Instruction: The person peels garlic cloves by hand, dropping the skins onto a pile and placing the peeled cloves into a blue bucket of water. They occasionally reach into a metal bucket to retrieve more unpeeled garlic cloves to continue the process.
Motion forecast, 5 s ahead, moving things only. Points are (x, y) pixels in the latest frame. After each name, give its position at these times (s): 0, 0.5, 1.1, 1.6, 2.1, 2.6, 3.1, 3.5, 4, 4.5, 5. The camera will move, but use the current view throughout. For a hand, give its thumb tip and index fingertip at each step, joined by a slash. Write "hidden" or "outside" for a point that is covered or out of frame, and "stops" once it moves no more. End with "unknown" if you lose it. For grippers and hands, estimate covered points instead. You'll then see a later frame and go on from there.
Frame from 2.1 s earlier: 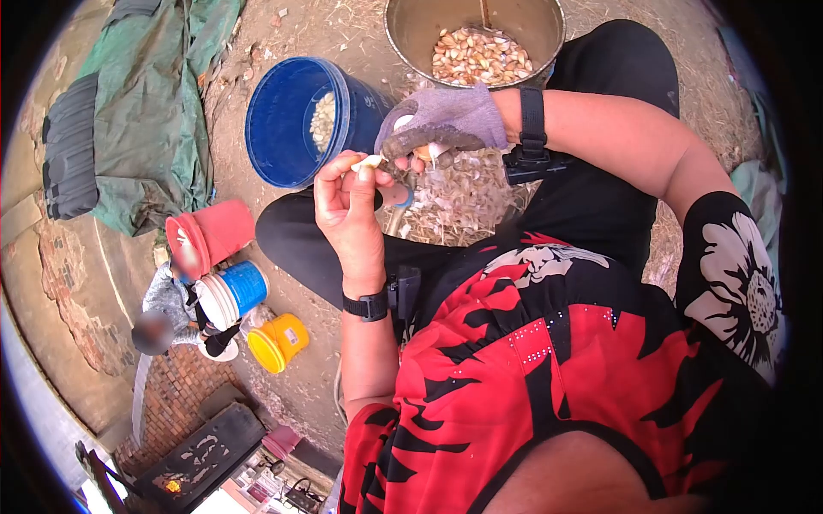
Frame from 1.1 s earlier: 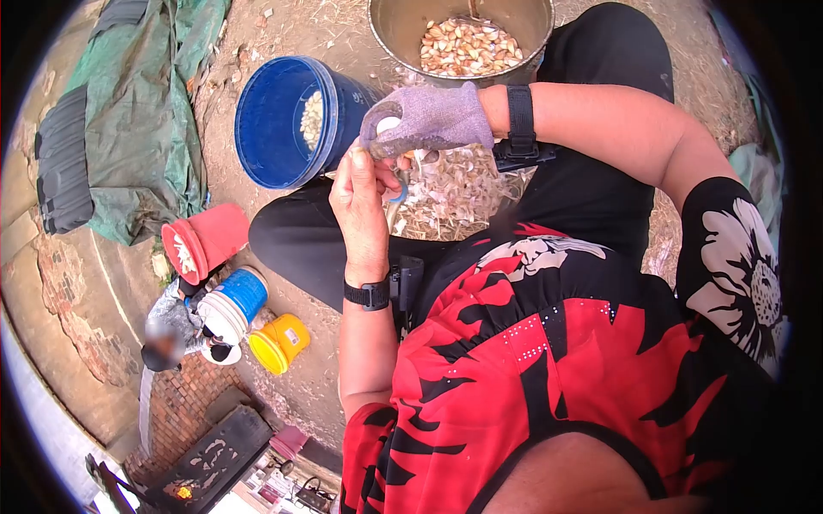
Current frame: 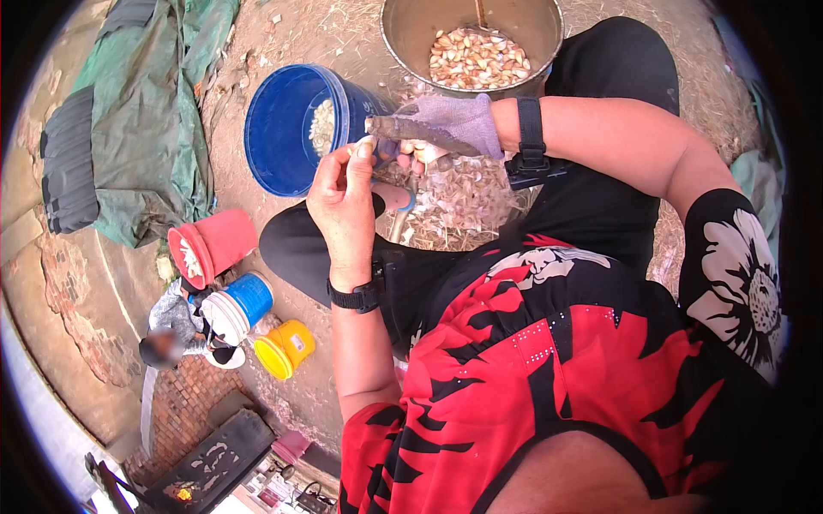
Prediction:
garlic clove: (366, 143) (372, 156) (369, 155) (387, 158) (349, 164) (375, 161) (371, 166) (359, 163) (354, 154) (354, 154) (373, 146)
handful of unpeeled garlic cloves: (422, 149) (423, 150) (427, 150) (427, 156) (429, 155) (425, 152) (427, 154) (429, 148) (427, 151) (430, 157) (410, 128)
left hand: (362, 147)/(364, 145) (379, 161)/(365, 149) (373, 164)/(356, 148) (389, 167)/(380, 152) (346, 173)/(343, 154) (378, 170)/(369, 157) (369, 170)/(364, 157) (351, 171)/(346, 156) (344, 162)/(337, 153) (345, 169)/(339, 158) (367, 157)/(374, 151)
right hand: (386, 142)/(383, 154) (383, 140)/(379, 158) (394, 142)/(381, 155) (392, 151)/(392, 159) (402, 157)/(408, 153) (389, 149)/(384, 156) (385, 151)/(391, 163) (399, 156)/(382, 156) (392, 150)/(394, 163) (385, 155)/(377, 164) (392, 152)/(394, 148)

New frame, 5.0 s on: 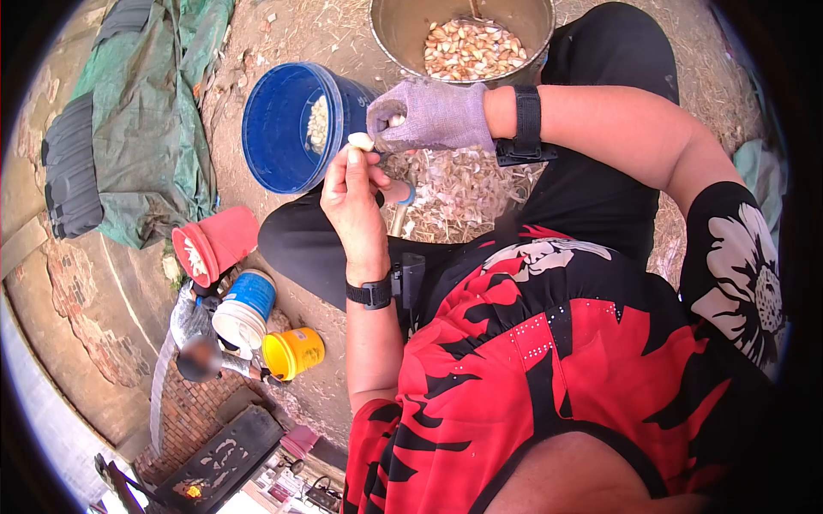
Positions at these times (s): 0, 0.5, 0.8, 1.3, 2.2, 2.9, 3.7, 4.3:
garlic clove: (361, 141) (343, 163) (359, 163) (376, 164) (362, 167) (381, 172) hidden hidden
garlic clove: hidden hidden hidden hidden hidden hidden (396, 139) (363, 143)
handful of unpeeled garlic cloves: (397, 122) (394, 127) (392, 129) (399, 138) (394, 123) (413, 115) (419, 122) (411, 137)
left hand: (356, 152)/(362, 146) (314, 161)/(344, 157) (329, 158)/(358, 163) (346, 153)/(375, 162) (335, 166)/(357, 157) (358, 165)/(380, 154) (401, 149)/(394, 131) (346, 150)/(350, 134)
right hand: (380, 147)/(383, 143) (375, 131)/(377, 130) (377, 155)/(372, 146) (391, 156)/(385, 141) (376, 154)/(372, 150) (376, 108)/(384, 110) (414, 148)/(384, 129) (376, 127)/(373, 138)

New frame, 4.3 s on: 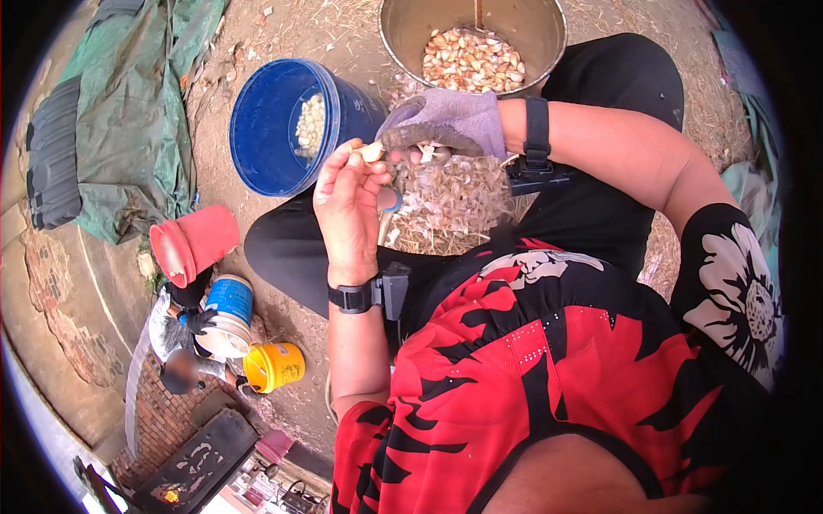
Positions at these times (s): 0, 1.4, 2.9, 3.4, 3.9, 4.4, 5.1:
garlic clove: (370, 152) (371, 156) (386, 162) (360, 163) (364, 155) (371, 149) (274, 122)
handful of unpeeled garlic cloves: (426, 150) (415, 155) hidden (425, 151) (422, 149) (417, 150) (416, 127)
left hand: (352, 158)/(357, 141) (379, 152)/(377, 139) (395, 170)/(382, 159) (344, 170)/(337, 155) (360, 162)/(353, 151) (367, 158)/(371, 150) (275, 139)/(258, 134)
right hand: (391, 136)/(384, 148) (398, 153)/(384, 155) (392, 152)/(394, 158) (389, 145)/(381, 157) (392, 134)/(387, 147) (384, 137)/(380, 143) (395, 96)/(379, 125)

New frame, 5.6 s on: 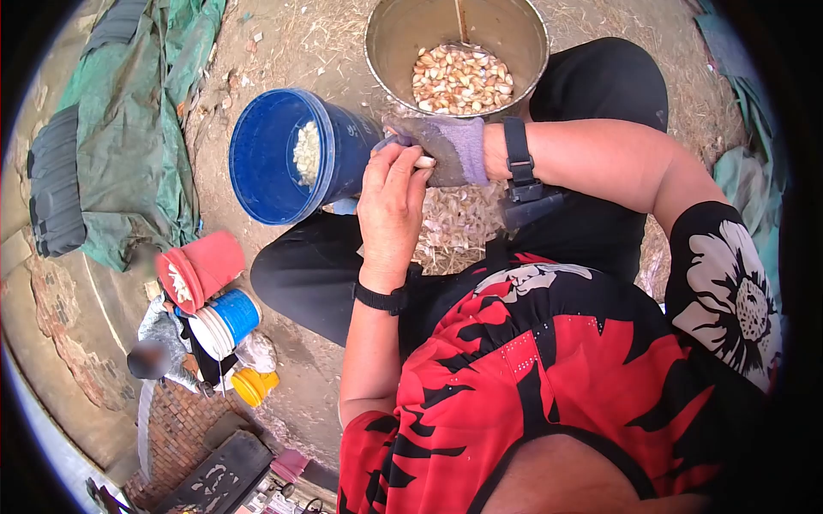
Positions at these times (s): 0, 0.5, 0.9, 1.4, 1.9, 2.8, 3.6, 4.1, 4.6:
garlic clove: (423, 162) (369, 167) (364, 182) (372, 186) (371, 181) (361, 185) (386, 197) (348, 192) (366, 191)
handful of unpeeled garlic cloves: (406, 158) (408, 161) (412, 174) hidden hidden hidden hidden (419, 168) (416, 183)
left hand: (421, 175)/(415, 153) (366, 175)/(364, 166) (373, 187)/(362, 171) (378, 193)/(370, 175) (373, 186)/(368, 170) (364, 192)/(352, 182) (390, 206)/(382, 186) (337, 196)/(337, 183) (360, 198)/(353, 187)
right hand: (401, 134)/(389, 143) (381, 153)/(373, 170) (376, 171)/(374, 183) (382, 175)/(382, 184) (378, 175)/(378, 183) (378, 178)/(372, 180) (396, 187)/(401, 191) (383, 163)/(388, 177) (384, 182)/(382, 197)

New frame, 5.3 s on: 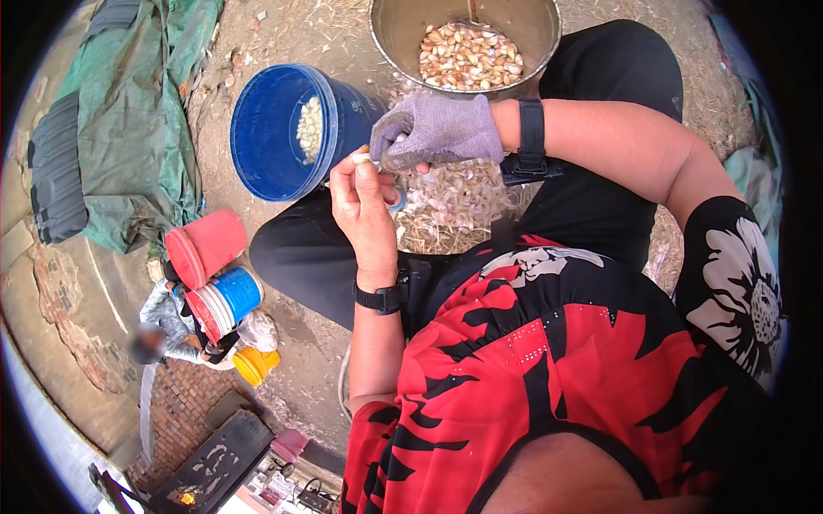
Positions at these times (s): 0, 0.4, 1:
garlic clove: (361, 158) (331, 160) hidden
handful of unpeeled garlic cloves: (401, 139) (422, 153) (412, 147)
left hand: (359, 162)/(368, 151) (306, 167)/(331, 150) (396, 159)/(390, 132)
right hand: (384, 167)/(378, 167) (385, 148)/(383, 171) (388, 120)/(386, 156)

